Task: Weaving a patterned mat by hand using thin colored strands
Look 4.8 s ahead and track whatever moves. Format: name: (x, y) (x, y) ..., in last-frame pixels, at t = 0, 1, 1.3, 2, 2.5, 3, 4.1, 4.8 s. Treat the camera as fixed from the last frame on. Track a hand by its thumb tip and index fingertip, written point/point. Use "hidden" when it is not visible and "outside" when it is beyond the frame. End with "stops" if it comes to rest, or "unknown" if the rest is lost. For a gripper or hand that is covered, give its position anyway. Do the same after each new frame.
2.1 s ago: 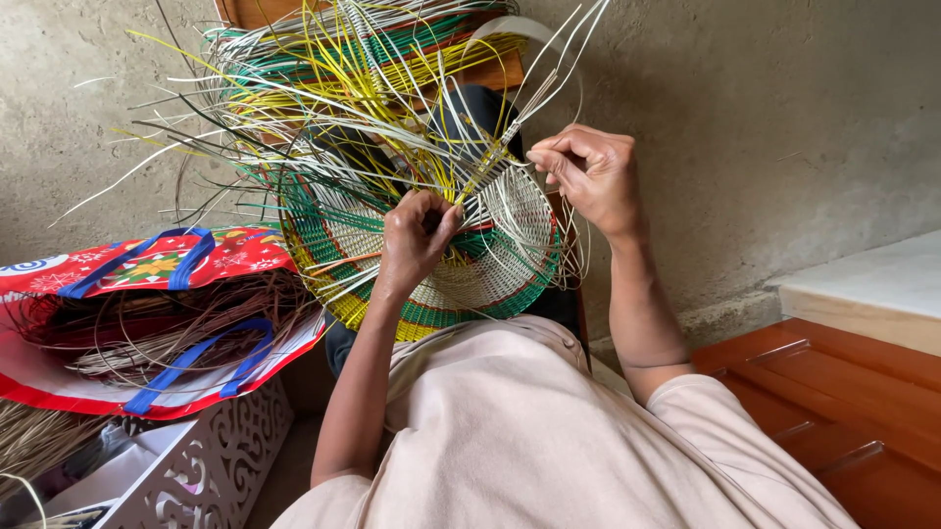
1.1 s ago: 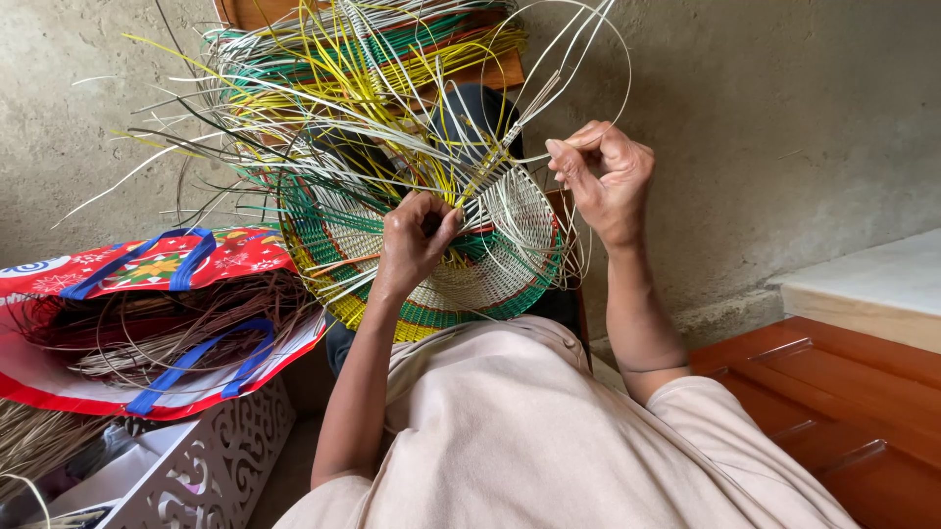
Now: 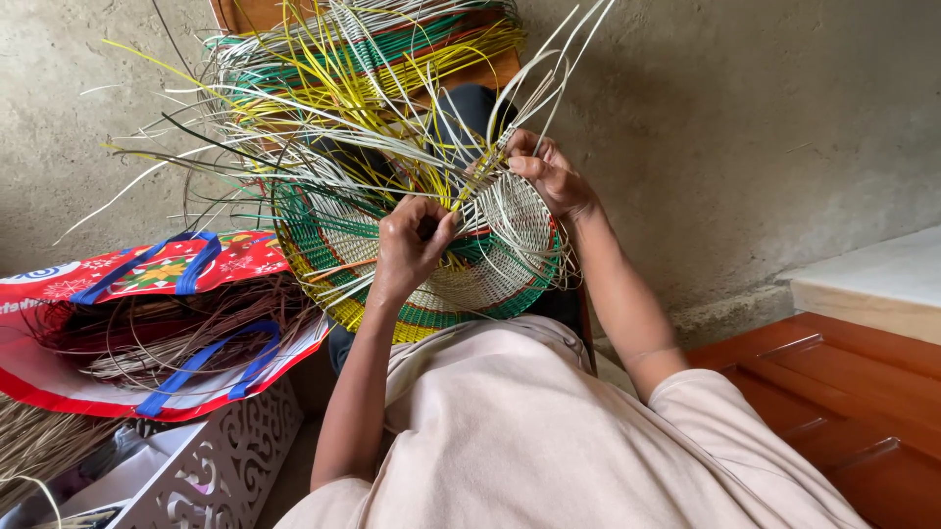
thin white weaving strand: (540, 140) (536, 143) (540, 145) (535, 138) (519, 155) (611, 175) (512, 151) (510, 148)
right hand: (511, 163)/(516, 162) (508, 147)/(497, 151) (516, 153)/(496, 154) (484, 183)/(481, 172) (514, 152)/(515, 152) (633, 175)/(635, 179) (511, 163)/(502, 169) (498, 146)/(497, 159)

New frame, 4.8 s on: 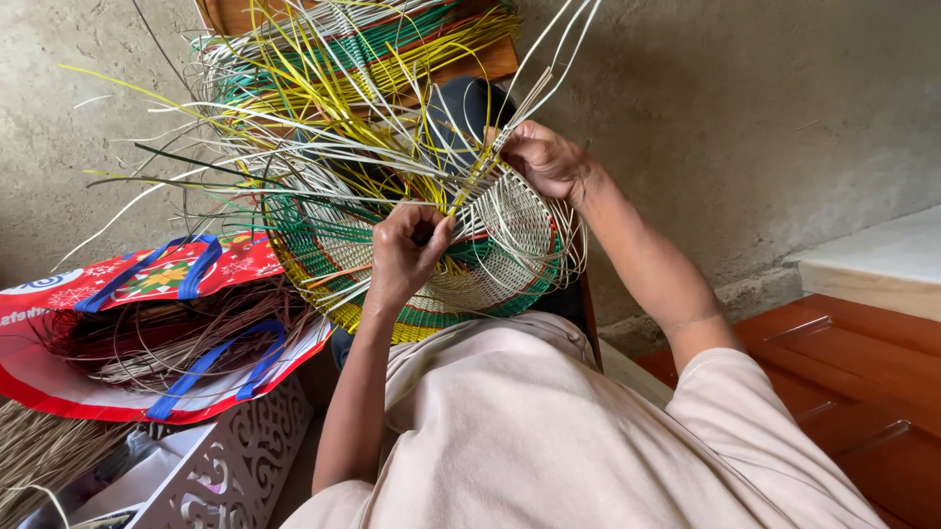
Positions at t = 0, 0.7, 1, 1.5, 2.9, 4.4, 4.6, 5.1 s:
thin white weaving strand: (501, 141) (501, 147) (503, 145) (523, 141) (498, 157) (324, 294) (324, 281) (308, 268)
left hand: (451, 222)/(442, 233) (450, 221)/(441, 235) (448, 220)/(441, 233) (450, 222)/(441, 234) (494, 158)/(485, 157) (476, 159)/(465, 149) (478, 155)/(468, 144) (461, 158)/(457, 140)
right hand: (489, 140)/(488, 153) (501, 153)/(498, 161) (504, 145)/(507, 153) (512, 151)/(517, 167) (503, 164)/(502, 164) (504, 154)/(504, 158) stops

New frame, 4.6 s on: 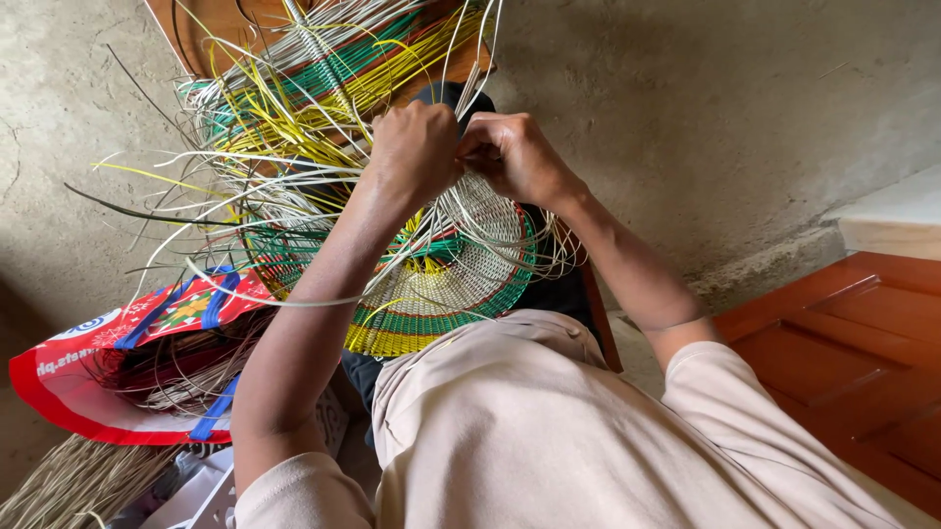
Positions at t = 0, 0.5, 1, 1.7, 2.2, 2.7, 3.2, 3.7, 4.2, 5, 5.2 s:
thin white weaving strand: (309, 303) (290, 293) (369, 227) (416, 154) (456, 131) (520, 77) (443, 167) (406, 210) (536, 84) (468, 149) (459, 150)
right hand: (466, 161)/(465, 164) (460, 161)/(460, 162) (465, 165)/(448, 150) (461, 168)/(456, 161) (469, 120)/(479, 130) (497, 79)/(525, 73) (447, 179)/(444, 159) (472, 169)/(469, 164) (574, 26)/(572, 30) (469, 169)/(466, 166) (465, 168)/(455, 160)

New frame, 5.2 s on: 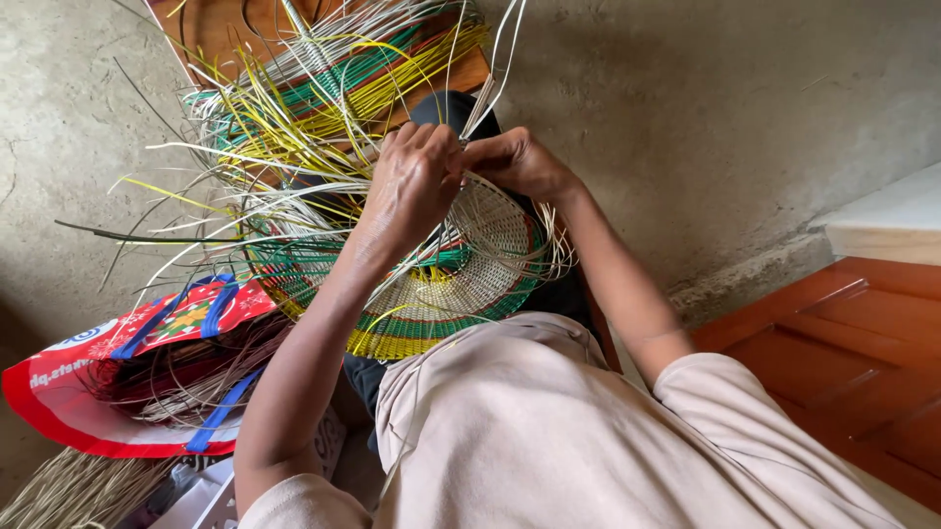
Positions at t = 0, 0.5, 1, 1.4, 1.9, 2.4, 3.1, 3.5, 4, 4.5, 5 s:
round woven mat with colored bands: (403, 264) (410, 264) (415, 265) (404, 260) (395, 260) (399, 259) (397, 271) (400, 276) (409, 265) (407, 266) (420, 251)
thin white weaving strand: (462, 156) (472, 155) (502, 87) hidden hidden hidden hidden (370, 290) (440, 179) (451, 177) hidden
left hand: (458, 173)/(451, 167) (454, 187)/(450, 169) (459, 176)/(457, 159) (450, 153)/(450, 159) (426, 215)/(414, 214) (413, 214)/(414, 217) (426, 238)/(431, 233) (309, 290)/(314, 286) (419, 224)/(421, 223) (428, 193)/(427, 194) (435, 156)/(437, 156)
right hand: (467, 173)/(458, 166) (475, 162)/(479, 154) (509, 91)/(512, 93) (411, 306)/(410, 311) (403, 320)/(400, 324) (470, 179)/(470, 155) (434, 227)/(416, 219) (435, 208)/(444, 214) (484, 139)/(475, 129) (457, 178)/(462, 181) (449, 168)/(460, 175)

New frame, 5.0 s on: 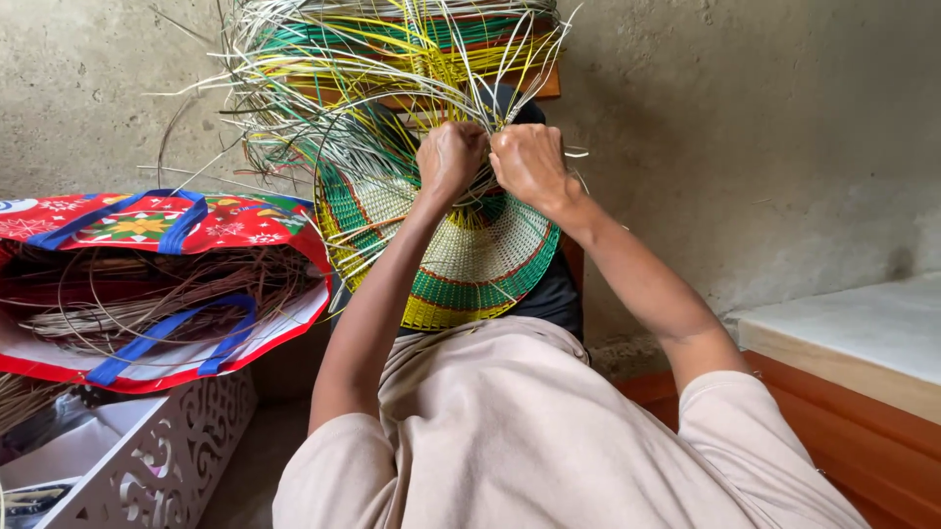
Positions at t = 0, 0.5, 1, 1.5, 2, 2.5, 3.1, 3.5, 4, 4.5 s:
left hand: (485, 138)/(485, 139) (481, 132)/(485, 133) (488, 128)/(492, 132) (475, 143)/(471, 141) (481, 174)/(479, 167) (495, 186)/(474, 164) (494, 187)/(476, 199) (505, 178)/(492, 165) (503, 190)/(478, 169) (493, 181)/(483, 166)
right hand: (496, 153)/(504, 163) (496, 148)/(506, 158) (494, 143)/(502, 150) (508, 141)/(502, 147) (504, 142)/(498, 144) (499, 143)/(494, 143) (501, 145)/(493, 150) stops

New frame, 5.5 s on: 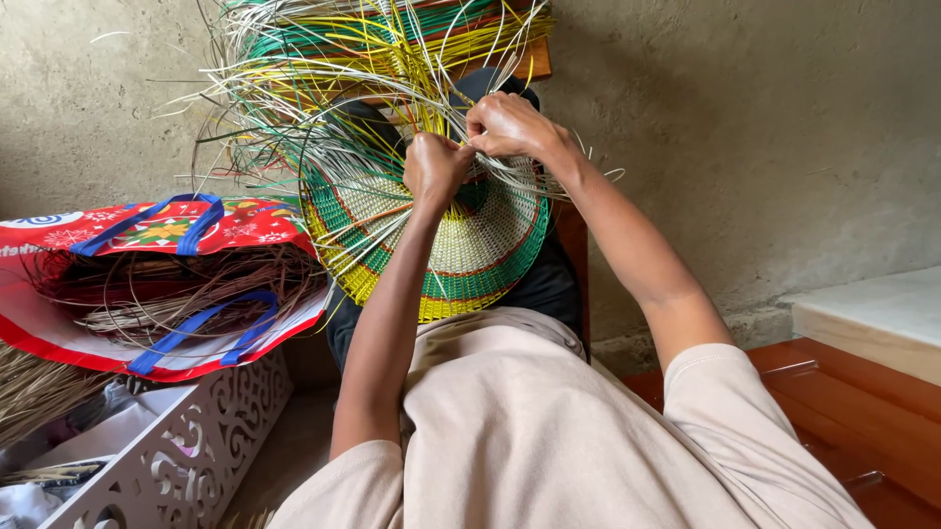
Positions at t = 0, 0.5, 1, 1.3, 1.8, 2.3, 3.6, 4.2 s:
left hand: (469, 149)/(462, 168) (328, 223)/(321, 228) (412, 179)/(407, 175) (451, 172)/(443, 180) (470, 183)/(455, 185) (466, 190)/(457, 193) (442, 175)/(442, 180) (459, 147)/(458, 189)
right hand: (479, 142)/(479, 144) (474, 145)/(479, 144) (498, 120)/(485, 111) (516, 131)/(512, 126) (516, 117)/(522, 125) (508, 120)/(515, 134) (507, 128)/(506, 121) (507, 127)/(506, 121)

